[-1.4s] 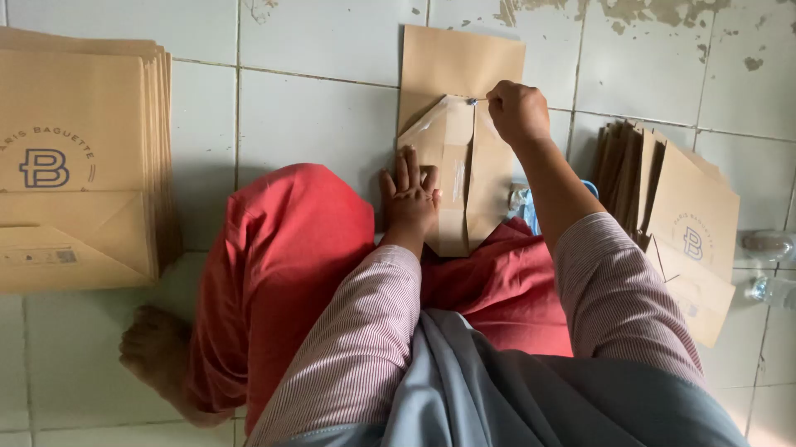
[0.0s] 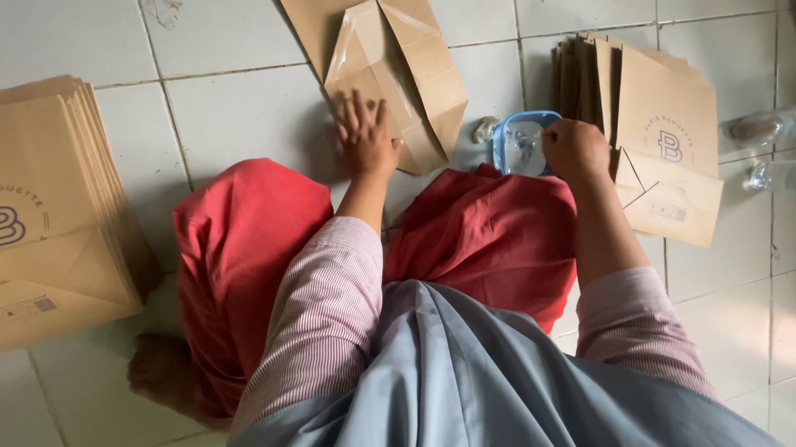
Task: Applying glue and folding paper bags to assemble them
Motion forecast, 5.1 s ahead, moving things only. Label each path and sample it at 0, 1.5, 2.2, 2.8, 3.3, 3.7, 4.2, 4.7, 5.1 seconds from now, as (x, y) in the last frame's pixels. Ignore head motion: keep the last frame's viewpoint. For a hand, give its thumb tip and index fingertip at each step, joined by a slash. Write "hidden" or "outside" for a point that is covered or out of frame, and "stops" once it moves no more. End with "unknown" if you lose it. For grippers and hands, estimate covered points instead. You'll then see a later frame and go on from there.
thin glue applicator stick: (535, 139) (463, 141) (464, 135) (464, 129) (453, 157) (437, 167) (437, 167) (456, 160) (440, 168)
left hand: (399, 141)/(383, 102) (423, 133)/(430, 122) (421, 133)/(428, 122) (423, 133)/(427, 122) (420, 133)/(428, 122) (424, 131)/(429, 121) stops
right hand: (549, 134)/(547, 134) (488, 138)/(481, 141) (483, 134)/(485, 141) (487, 130)/(486, 136) (473, 154)/(477, 160) (452, 164)/(453, 162) (457, 158)/(461, 163) (480, 153)/(478, 158) (463, 160)/(460, 163)

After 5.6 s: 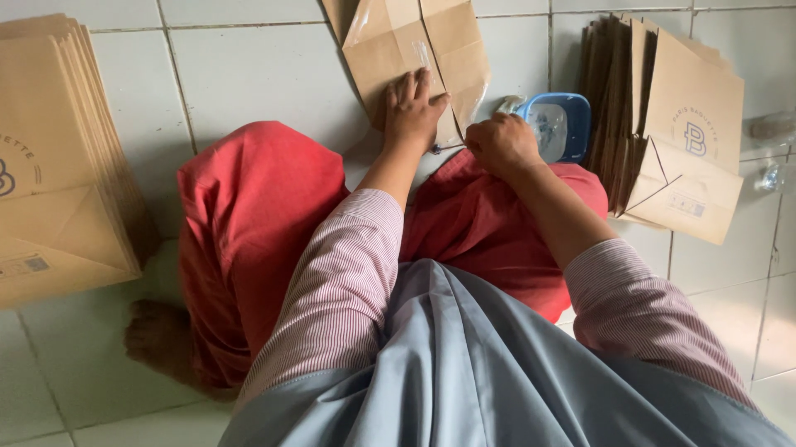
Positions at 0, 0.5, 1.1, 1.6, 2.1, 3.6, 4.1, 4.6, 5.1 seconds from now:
thin glue applicator stick: (451, 147) (551, 128) (454, 124) (404, 126) (452, 146) (467, 130) (437, 140) (501, 116) (554, 116)
left hand: (442, 107)/(446, 97) (425, 95)/(436, 90) (389, 113)/(370, 92) (391, 117)/(367, 87) (391, 115)/(366, 86) (375, 112)/(363, 85) (377, 112)/(364, 83) (371, 109)/(364, 84) (360, 79)/(332, 13)
right hand: (472, 140)/(476, 145) (574, 133)/(569, 131) (484, 128)/(489, 135) (426, 125)/(428, 132) (474, 150)/(473, 152) (490, 123)/(498, 134) (457, 138)/(462, 143) (523, 112)/(519, 116) (563, 105)/(572, 90)

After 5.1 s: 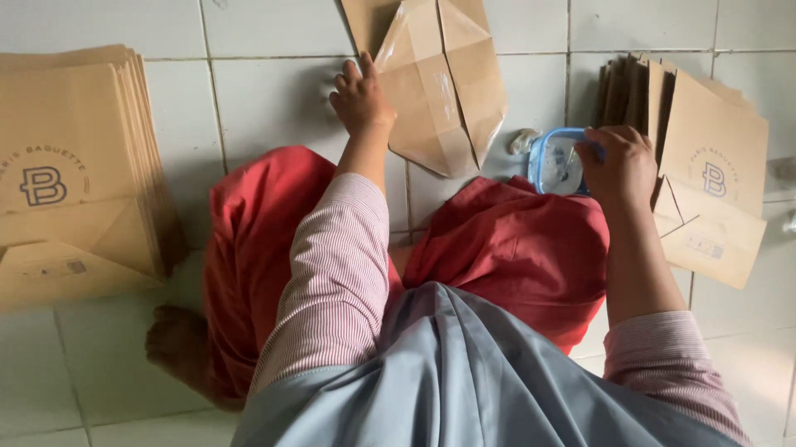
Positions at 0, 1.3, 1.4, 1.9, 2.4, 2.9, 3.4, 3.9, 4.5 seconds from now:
brown Paris Baguette paper bag: (423, 56) (469, 69) (470, 67) (465, 66) (466, 73) (459, 85) (456, 92) (447, 76) (447, 74)
left hand: (385, 113)/(363, 55) (417, 132)/(423, 102) (423, 146)/(431, 111) (424, 153)/(430, 107) (418, 163)/(432, 123) (413, 175)/(425, 128) (405, 154)/(429, 131) (404, 153)/(416, 114) (408, 143)/(427, 132)
right hand: (580, 145)/(589, 132) (444, 150)/(460, 110) (432, 125)/(448, 99) (458, 135)/(489, 105) (438, 179)/(450, 137) (460, 165)/(468, 124) (476, 184)/(466, 150) (471, 168)/(480, 127) (426, 180)/(444, 130)

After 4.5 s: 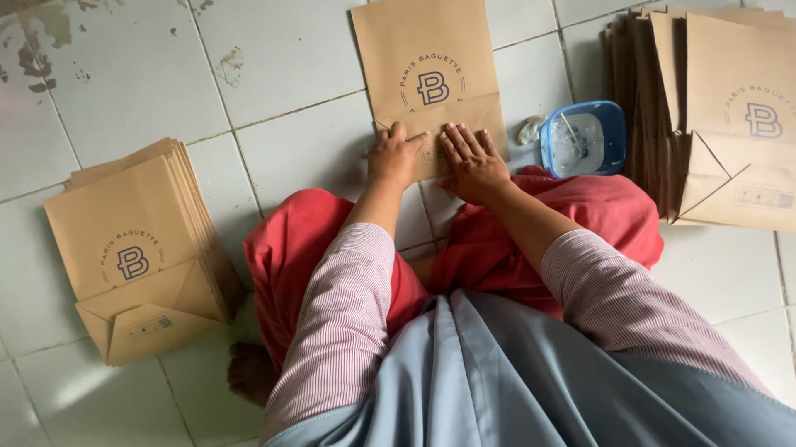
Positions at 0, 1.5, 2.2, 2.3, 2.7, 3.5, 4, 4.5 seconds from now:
small crumpled whitish rag: (529, 130) (440, 140) (416, 131) (407, 148) (392, 162) (461, 138) (506, 160) (395, 142)
left hand: (411, 156)/(427, 141) (436, 204)/(452, 162) (455, 214)/(448, 165) (454, 212)/(448, 171) (453, 212)/(446, 184) (430, 201)/(447, 163) (435, 198)/(450, 161) (430, 205)/(443, 162)
right hand: (435, 187)/(443, 135) (444, 148)/(439, 136) (419, 137)/(413, 123) (415, 152)/(407, 150) (393, 171)/(390, 163) (474, 132)/(471, 132) (513, 159)/(512, 161) (400, 154)/(402, 148)

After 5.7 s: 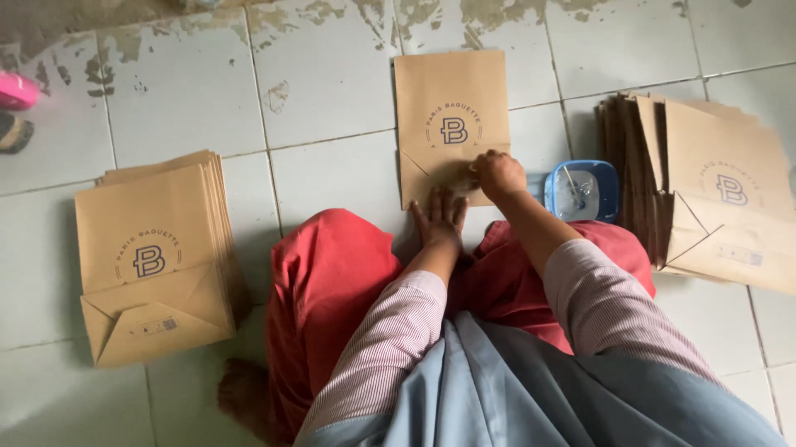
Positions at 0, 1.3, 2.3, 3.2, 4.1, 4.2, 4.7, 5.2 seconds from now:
brown Paris Baguette paper bag: (454, 128) (448, 157) (506, 135) (782, 185) (760, 180) stops
small crumpled whitish rag: (465, 181) (547, 190) stops
left hand: (454, 228)/(465, 200) (440, 207)/(408, 203) (488, 197)/(443, 155) (676, 229)/(658, 196) (668, 229)/(668, 195) (664, 227)/(664, 193) (526, 192)/(515, 149) (167, 309)/(128, 312)
right hand: (480, 170)/(481, 170) (481, 230)/(483, 205) (579, 169)/(599, 146) (731, 176)/(777, 153) (682, 209)/(704, 186) (685, 203)/(706, 180) (598, 196)/(577, 187) (386, 270)/(360, 253)

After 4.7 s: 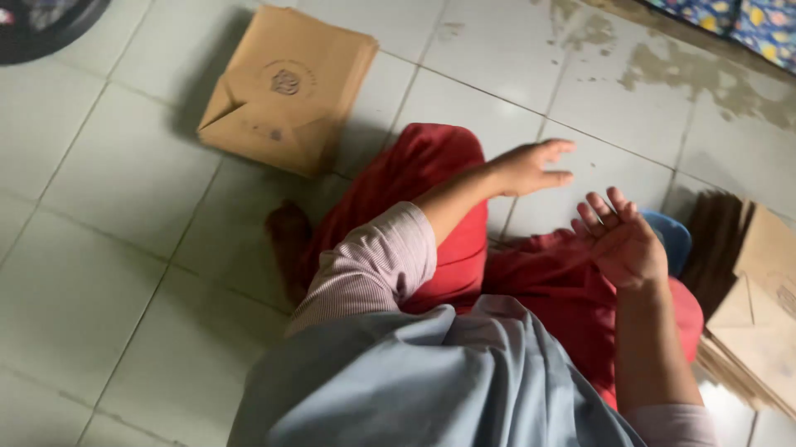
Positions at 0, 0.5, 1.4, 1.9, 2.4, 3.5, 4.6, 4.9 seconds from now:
brown Paris Baguette paper bag: (285, 84) (285, 84) (211, 88) (473, 80) (523, 141) (530, 145) (526, 146) (524, 143)
left hand: (570, 180)/(574, 147) (219, 147)/(187, 133) (167, 124)/(149, 123) (380, 90)/(359, 70) (488, 158)/(489, 117) (468, 180)/(482, 175) (503, 203)/(517, 166) (501, 193)/(520, 143)
right hand: (627, 206)/(612, 194) (451, 159)/(432, 143) (336, 125)/(339, 130) (543, 93)/(557, 74) (587, 185)/(610, 174) (534, 209)/(534, 203) (508, 225)/(510, 209) (511, 217)/(515, 198)

